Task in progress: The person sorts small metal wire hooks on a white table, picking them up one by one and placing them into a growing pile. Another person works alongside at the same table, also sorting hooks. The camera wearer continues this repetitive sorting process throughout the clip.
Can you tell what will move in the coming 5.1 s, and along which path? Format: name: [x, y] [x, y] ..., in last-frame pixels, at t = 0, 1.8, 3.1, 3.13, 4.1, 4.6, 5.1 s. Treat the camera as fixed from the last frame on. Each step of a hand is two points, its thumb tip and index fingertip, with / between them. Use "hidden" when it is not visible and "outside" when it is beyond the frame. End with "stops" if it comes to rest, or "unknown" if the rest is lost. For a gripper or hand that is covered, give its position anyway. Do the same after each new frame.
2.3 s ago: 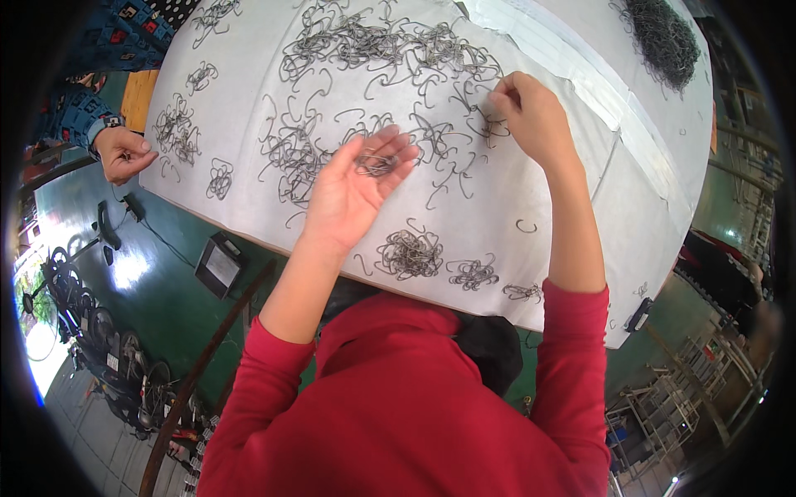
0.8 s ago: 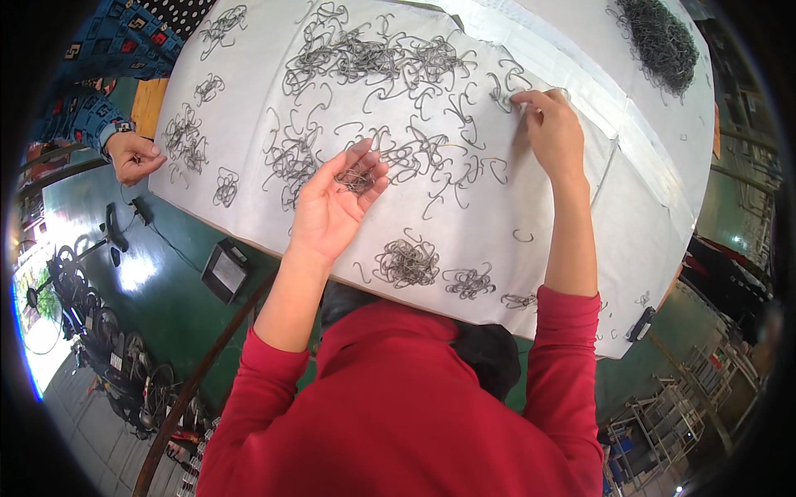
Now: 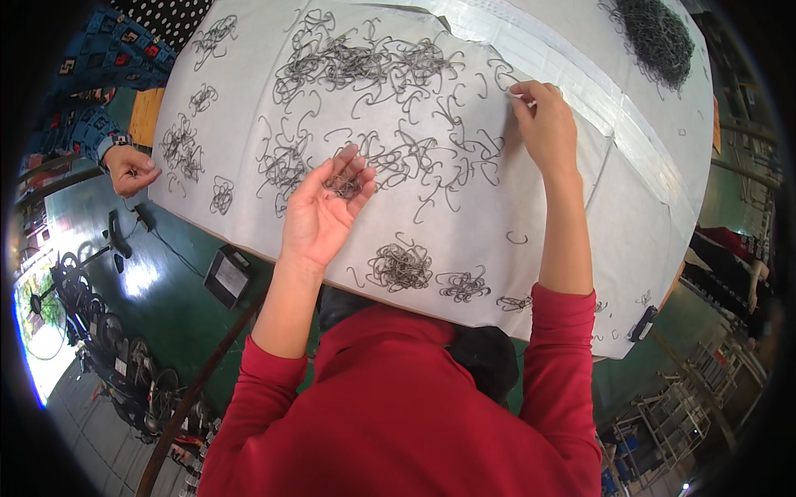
bunch of metal wire hooks: [345, 184] [354, 204] [337, 186] [338, 187] [337, 179] [337, 172] [373, 162]
left hand: [326, 163]/[351, 149] [334, 178]/[366, 170] [315, 163]/[344, 153] [316, 163]/[346, 153] [317, 156]/[347, 145] [315, 148]/[349, 139] [353, 136]/[387, 132]
right hand: [517, 99]/[512, 94] [488, 260]/[486, 254] [512, 94]/[485, 77] [506, 93]/[480, 74] [461, 68]/[442, 58] [447, 74]/[449, 71] [414, 108]/[421, 108]

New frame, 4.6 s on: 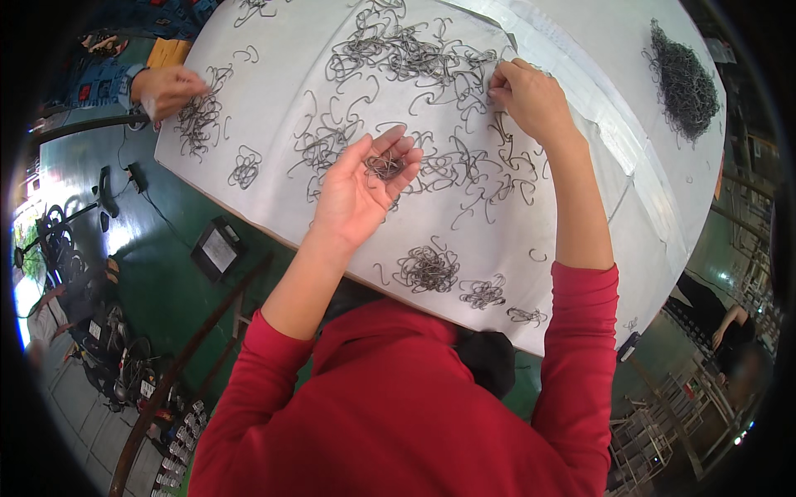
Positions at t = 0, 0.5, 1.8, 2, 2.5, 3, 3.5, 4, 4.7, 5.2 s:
bunch of metal wire hooks: [383, 165] [420, 162] [407, 162] [415, 166] [395, 177] [404, 168] [373, 159] [390, 158] [361, 160] [355, 162]
left hand: [365, 136]/[399, 134] [405, 132]/[438, 134] [393, 131]/[428, 133] [398, 135]/[434, 137] [382, 145]/[415, 146] [391, 140]/[422, 138] [360, 135]/[388, 127] [374, 130]/[406, 128] [342, 133]/[376, 130] [333, 135]/[368, 129]
right hand: [499, 88]/[501, 86] [471, 117]/[476, 118] [499, 109]/[504, 107] [477, 119]/[479, 117] [489, 110]/[493, 107] [502, 104]/[489, 85] [493, 104]/[484, 100] [443, 120]/[451, 111] [526, 80]/[518, 71] [522, 71]/[515, 68]

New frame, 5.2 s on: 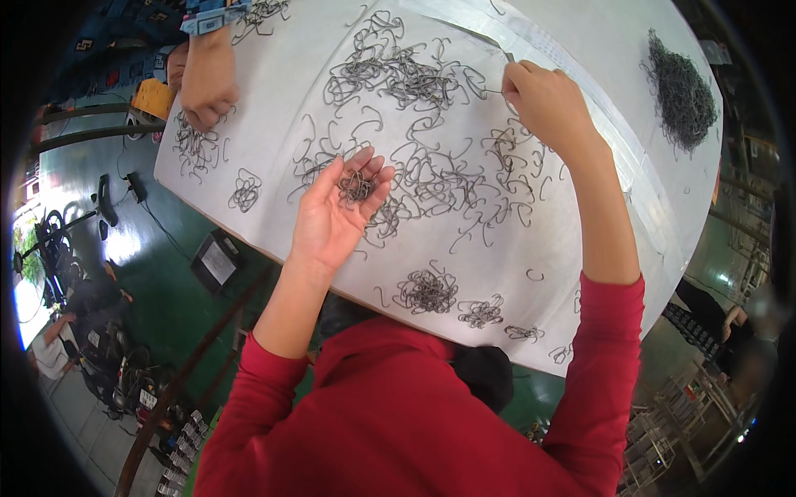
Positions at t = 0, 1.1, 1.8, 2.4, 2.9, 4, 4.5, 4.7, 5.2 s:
bunch of metal wire hooks: [356, 186] [342, 198] [350, 213] [366, 212] [370, 200] [387, 191] [434, 186] [387, 192] [347, 186]
single metal wire hook: hidden [477, 77] [568, 293] [539, 309] [539, 309] [539, 309] hidden hidden hidden
left hand: [334, 159]/[369, 153] [319, 171]/[351, 161] [332, 189]/[362, 178] [351, 185]/[380, 176] [353, 173]/[382, 166] [371, 161]/[404, 160] [420, 154]/[453, 156] [371, 161]/[405, 159] [327, 161]/[358, 150]
right hand: [523, 92]/[516, 89] [480, 72]/[485, 72] [572, 297]/[572, 292] [545, 269]/[545, 262] [519, 178]/[506, 161] [551, 119]/[554, 122] [521, 116]/[512, 97] [527, 118]/[511, 91] [467, 134]/[472, 100]

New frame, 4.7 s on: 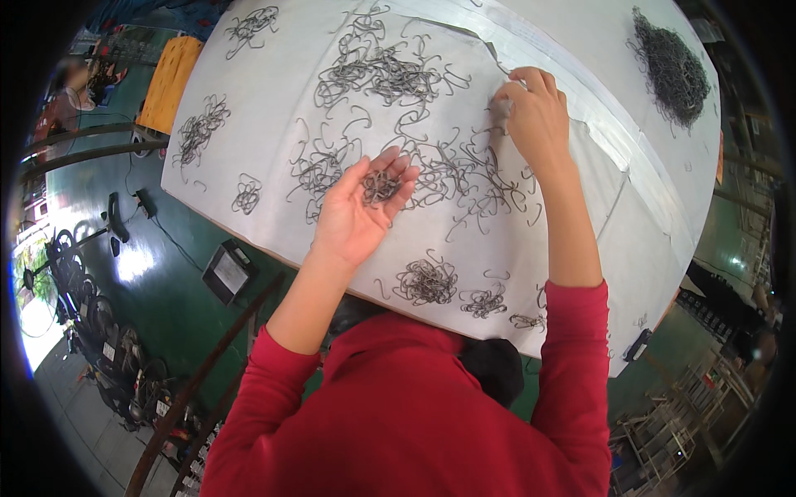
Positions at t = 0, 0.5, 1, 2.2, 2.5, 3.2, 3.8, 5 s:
bunch of metal wire hooks: [381, 185] [341, 182] [324, 179] [311, 183] [314, 182] [318, 180] [321, 178] [324, 203]
left hand: [363, 157]/[395, 153] [321, 159]/[350, 148] [303, 158]/[331, 145] [291, 163]/[315, 149] [295, 162]/[319, 148] unknown
right hand: [514, 105]/[495, 80] [455, 125]/[457, 92] [432, 121]/[433, 103] [473, 122]/[448, 100] [479, 109]/[451, 83] [481, 90]/[455, 64] [479, 86]/[462, 75] [575, 226]/[569, 217]

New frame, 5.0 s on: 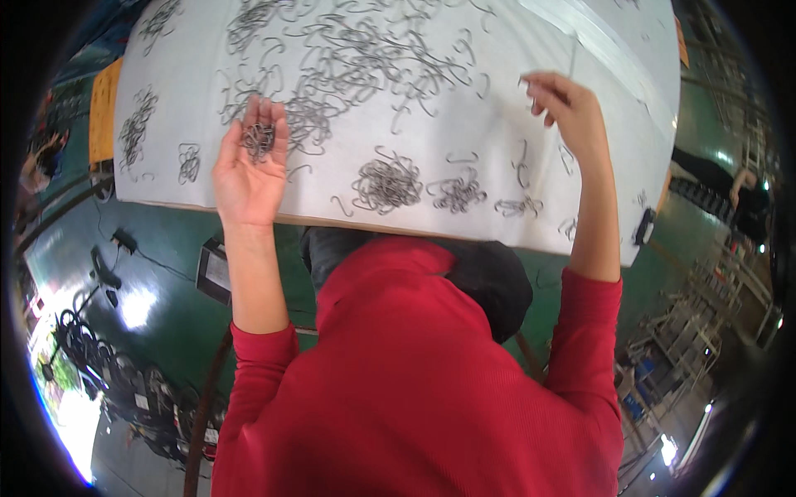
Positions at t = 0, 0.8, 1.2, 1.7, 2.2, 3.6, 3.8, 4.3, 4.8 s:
bunch of metal wire hooks: [257, 139] [272, 121] [269, 104] [273, 106] [312, 97] [267, 102] [270, 99] [253, 103] [243, 109]
single metal wire hook: hidden hidden hidden [394, 3] [415, 21] hidden hidden hidden hidden
left hand: [232, 126]/[256, 101] [247, 105]/[275, 86] [245, 91]/[272, 72] [247, 92]/[277, 72] [290, 78]/[323, 64] [243, 88]/[268, 69] [244, 86]/[270, 66] [229, 91]/[252, 71] [220, 98]/[241, 77]
right hand: [533, 92]/[524, 86] [409, 44]/[397, 44] [406, 2]/[408, 2] outside [416, 23]/[418, 16] outside outside [376, 14]/[341, 11] outside

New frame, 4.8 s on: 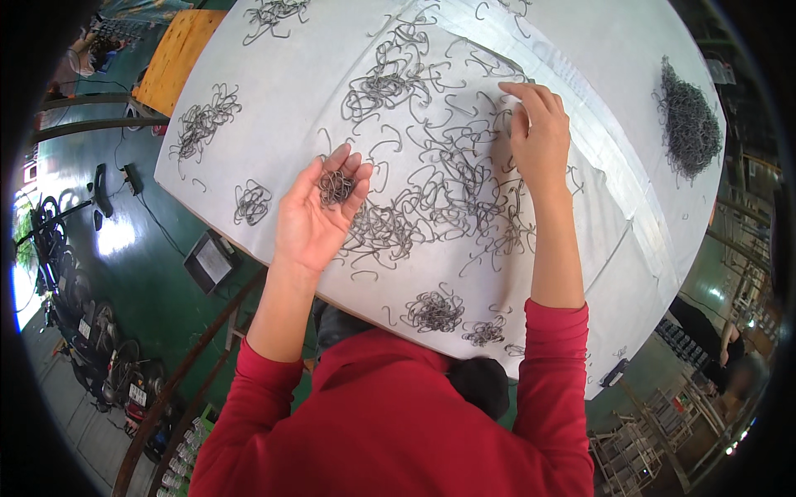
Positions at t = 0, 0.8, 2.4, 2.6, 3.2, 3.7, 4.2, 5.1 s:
bunch of metal wire hooks: [335, 188] [334, 211] [306, 180] [305, 180] [307, 191] [303, 193] [300, 195] [290, 196]
left hand: [315, 162]/[344, 150] [313, 185]/[345, 175] [283, 158]/[312, 144] [284, 158]/[310, 144] [285, 169]/[311, 153] [280, 170]/[310, 157] [276, 173]/[308, 159] [267, 175]/[293, 159]
right hand: [515, 108]/[503, 93] [509, 316]/[511, 312] [475, 125]/[442, 106] [465, 137]/[433, 121] [482, 138]/[455, 119] [486, 153]/[458, 138] [465, 137]/[432, 113] [400, 88]/[397, 85]

